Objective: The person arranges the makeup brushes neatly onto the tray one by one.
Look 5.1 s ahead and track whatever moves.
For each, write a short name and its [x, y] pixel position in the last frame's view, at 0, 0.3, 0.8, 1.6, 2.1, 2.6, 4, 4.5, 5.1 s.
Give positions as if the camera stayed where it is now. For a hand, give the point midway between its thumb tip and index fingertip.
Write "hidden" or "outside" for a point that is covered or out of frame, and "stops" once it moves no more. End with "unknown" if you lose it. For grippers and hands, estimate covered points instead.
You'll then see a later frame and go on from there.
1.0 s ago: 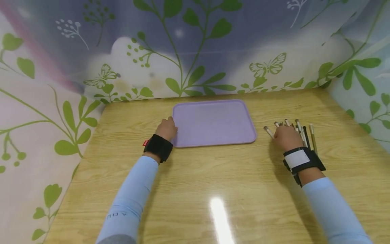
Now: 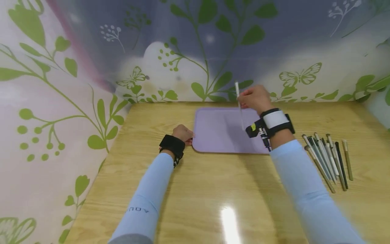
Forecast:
pale lilac makeup brush: [241, 136] [212, 131] [204, 131] [196, 129] [198, 133] stops
olive-gold makeup brush: [321, 169] [321, 169] [321, 169] [321, 169] [321, 169] [321, 169] [297, 148] [228, 127] [213, 127]
white tapered makeup brush: hidden hidden hidden hidden hidden hidden [302, 145] [302, 159] [302, 159]

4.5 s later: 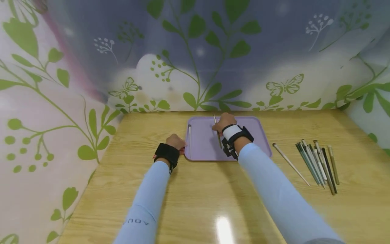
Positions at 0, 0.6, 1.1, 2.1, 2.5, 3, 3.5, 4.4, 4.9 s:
olive-gold makeup brush: [219, 134] [204, 135] [194, 142] stops
white tapered makeup brush: [291, 164] [291, 164] [291, 164] [291, 164] [286, 158] [286, 156] [229, 117] [198, 141] [197, 141]
right hand: [216, 128] [205, 136] [195, 138] [281, 149] [287, 163] [285, 158] [230, 123] [201, 140] [198, 135]

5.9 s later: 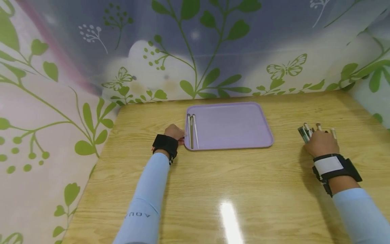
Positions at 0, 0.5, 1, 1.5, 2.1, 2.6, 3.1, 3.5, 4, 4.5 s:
blue-grey makeup brush: hidden hidden hidden hidden [303, 135] [254, 117] [208, 123] [200, 130] [195, 132] [195, 132]
right hand: [304, 145] [305, 144] [304, 141] [298, 138] [297, 138] [251, 118] [209, 122] [202, 126] [198, 127] [228, 119]

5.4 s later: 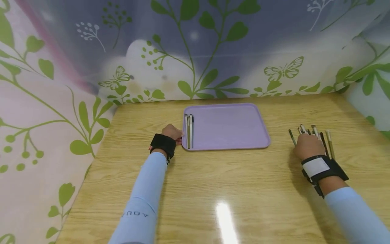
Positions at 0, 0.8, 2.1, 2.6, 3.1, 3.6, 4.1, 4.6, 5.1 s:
slim dark green makeup brush: [295, 142] [237, 112] [195, 131] stops
thin white makeup brush: hidden hidden [306, 147] [306, 147] [306, 147] [306, 147] [306, 147] [302, 142] [297, 127]
right hand: [294, 147] [235, 114] [198, 132] [218, 111] [302, 133] [306, 145] [303, 147] [298, 145] [290, 134]

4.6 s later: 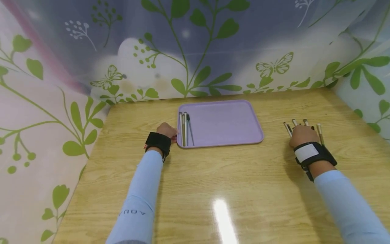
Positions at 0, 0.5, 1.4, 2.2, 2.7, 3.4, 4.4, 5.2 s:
thin white makeup brush: [292, 136] [287, 121] [192, 126] stops
slim grey-green makeup brush: hidden hidden [295, 144] [295, 144] [295, 144] [294, 138] [291, 137] [205, 106]
right hand: [290, 139] [282, 129] [196, 129] [194, 130] [226, 118] [292, 140] [287, 141] [203, 107]

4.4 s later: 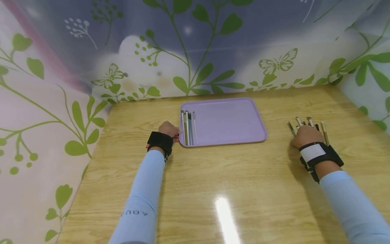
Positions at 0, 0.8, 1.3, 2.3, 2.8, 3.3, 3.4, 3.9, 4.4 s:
slim grey-green makeup brush: [295, 135] [207, 104] [199, 125] [196, 128] stops
slim cream makeup brush: [307, 146] [307, 146] [307, 146] [307, 146] [304, 141] [302, 136] [302, 136] [298, 135] [229, 115]
right hand: [291, 139] [206, 106] [199, 125] [206, 119] [293, 132] [303, 140] [302, 140] [293, 141] [228, 117]

